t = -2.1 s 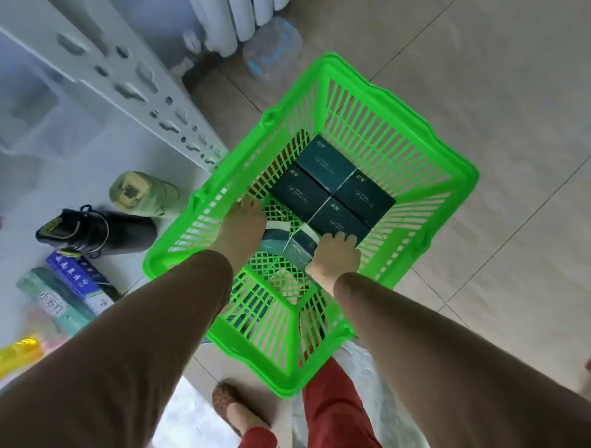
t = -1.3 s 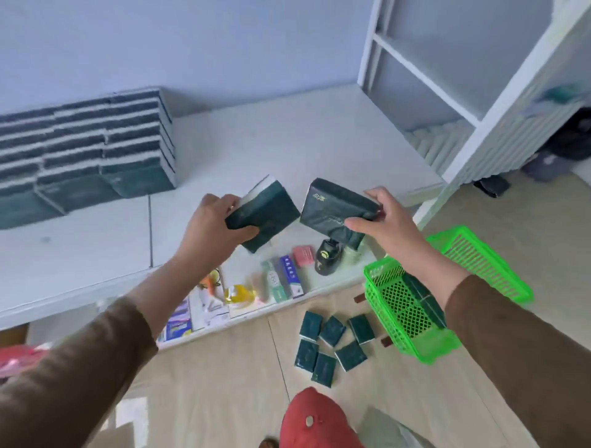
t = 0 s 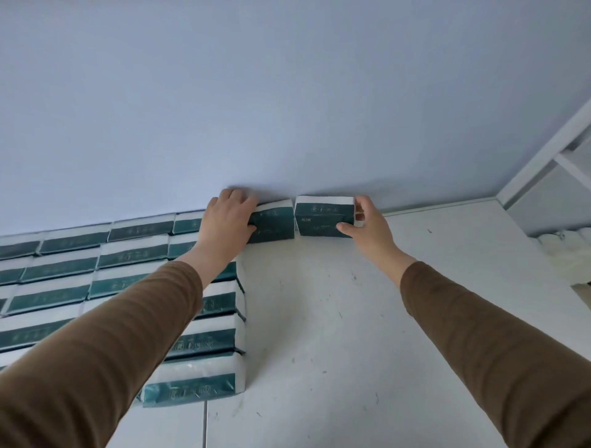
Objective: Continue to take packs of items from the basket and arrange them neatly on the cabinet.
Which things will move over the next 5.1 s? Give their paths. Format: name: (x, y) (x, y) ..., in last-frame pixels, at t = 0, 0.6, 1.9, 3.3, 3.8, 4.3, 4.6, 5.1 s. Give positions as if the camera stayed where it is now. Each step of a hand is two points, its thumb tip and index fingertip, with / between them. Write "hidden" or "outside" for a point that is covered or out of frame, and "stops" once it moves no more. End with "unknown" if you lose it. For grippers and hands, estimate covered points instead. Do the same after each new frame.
dark green tissue pack: outside outside outside outside outside (290, 274) (274, 244) (274, 244)
dark green tissue pack: outside outside outside outside outside (376, 287) (342, 244) (328, 238)
left hand: (251, 228)/(248, 207) (264, 295)/(260, 267) outside outside outside (270, 278)/(269, 252) (255, 247)/(254, 223) (261, 254)/(250, 229)
right hand: (337, 225)/(347, 208) (362, 297)/(369, 273) outside outside outside (387, 305)/(409, 279) (355, 255)/(369, 235) (338, 248)/(355, 223)

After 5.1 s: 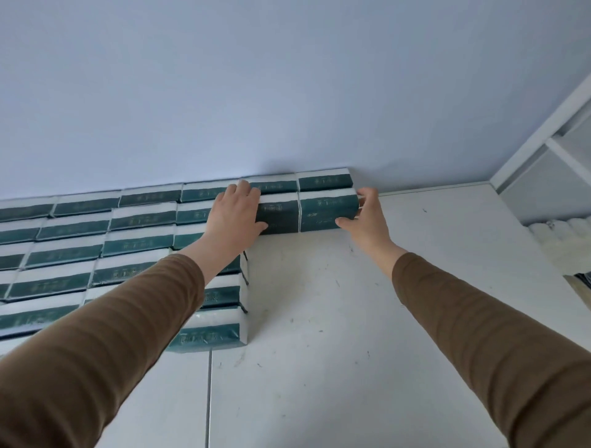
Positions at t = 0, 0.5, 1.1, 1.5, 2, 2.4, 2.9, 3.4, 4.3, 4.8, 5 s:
dark green tissue pack: (564, 439) (564, 439) (564, 439) (564, 439) (564, 439) outside outside outside (281, 232) (281, 234) (276, 229)
dark green tissue pack: outside outside outside outside outside outside outside outside (360, 242) (335, 227) (334, 224)
left hand: (265, 222)/(255, 199) (300, 366)/(293, 326) outside outside (555, 442)/(569, 428) (537, 426)/(540, 419) outside outside (262, 240)/(259, 216) (267, 246)/(258, 213) (269, 264)/(263, 235)
right hand: (338, 221)/(354, 197) (369, 372)/(379, 338) outside outside outside outside outside outside (371, 255)/(384, 238) (349, 235)/(366, 210) (359, 257)/(375, 229)

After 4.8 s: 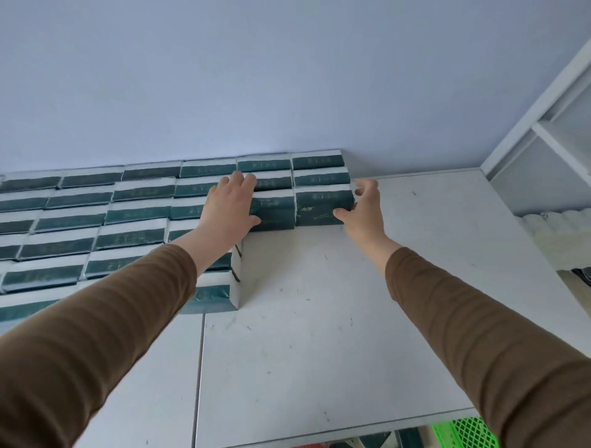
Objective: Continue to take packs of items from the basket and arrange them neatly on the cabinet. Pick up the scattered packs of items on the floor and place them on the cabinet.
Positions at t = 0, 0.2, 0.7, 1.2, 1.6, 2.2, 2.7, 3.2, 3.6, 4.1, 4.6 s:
dark green tissue pack: outside outside outside outside outside outside outside outside (309, 297) (276, 231) (271, 234)
dark green tissue pack: outside outside outside outside outside outside outside outside (415, 317) (335, 228) (330, 229)
left hand: (258, 219)/(250, 188) (258, 234)/(254, 206) outside outside outside outside outside outside (291, 308)/(278, 283) (257, 234)/(254, 209) (263, 246)/(256, 220)
right hand: (337, 212)/(354, 188) (344, 231)/(361, 205) outside outside outside outside outside outside (425, 316)/(439, 299) (349, 237)/(360, 223) (343, 247)/(364, 216)

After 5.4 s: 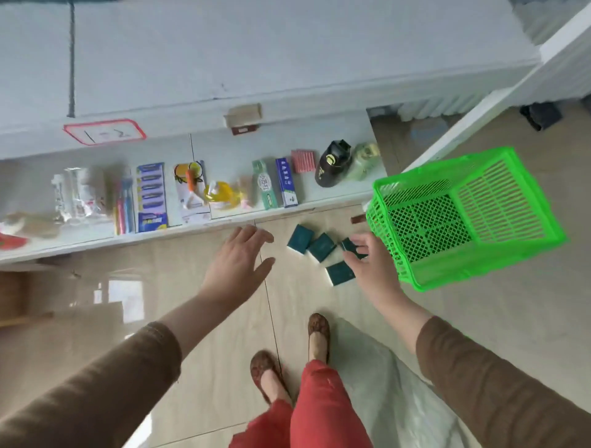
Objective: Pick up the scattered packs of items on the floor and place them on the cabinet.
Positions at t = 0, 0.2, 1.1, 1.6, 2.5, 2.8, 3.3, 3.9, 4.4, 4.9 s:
dark green tissue pack: (300, 238) (300, 238) (300, 241) (271, 255) outside outside outside outside stops
dark green tissue pack: (340, 272) (340, 272) (338, 269) (323, 262) outside outside outside outside stops
left hand: (271, 260)/(270, 242) (293, 288)/(287, 274) (304, 251)/(291, 247) (264, 268)/(255, 263) outside outside outside outside (295, 276)/(297, 260) (313, 270)/(316, 259)
right hand: (345, 254)/(350, 241) (343, 290)/(348, 282) (326, 269)/(332, 276) (318, 281)/(331, 276) outside outside outside outside (357, 275)/(360, 268) (351, 277)/(358, 275)

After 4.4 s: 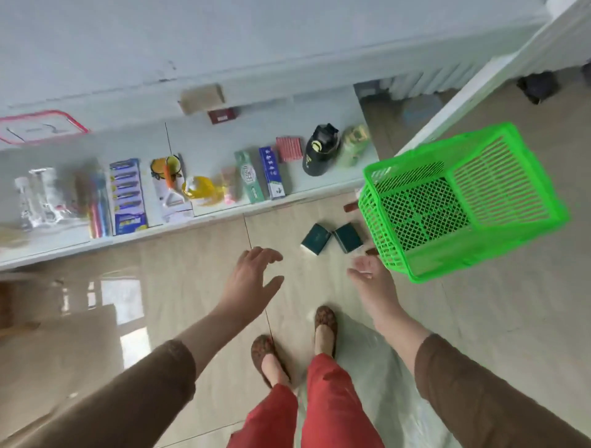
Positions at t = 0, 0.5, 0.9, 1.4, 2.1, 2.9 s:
dark green tissue pack: (316, 239) (316, 239) (320, 241) (297, 261) (208, 255) outside
dark green tissue pack: (348, 237) (348, 237) (346, 237) (339, 243) (287, 225) outside
left hand: (280, 278)/(281, 260) (306, 264)/(308, 252) (310, 240)/(321, 225) (300, 265)/(293, 249) (197, 279)/(185, 256) outside
right hand: (349, 272)/(351, 264) (345, 268)/(353, 266) (348, 246)/(364, 241) (333, 253)/(344, 248) (306, 243)/(317, 222) outside

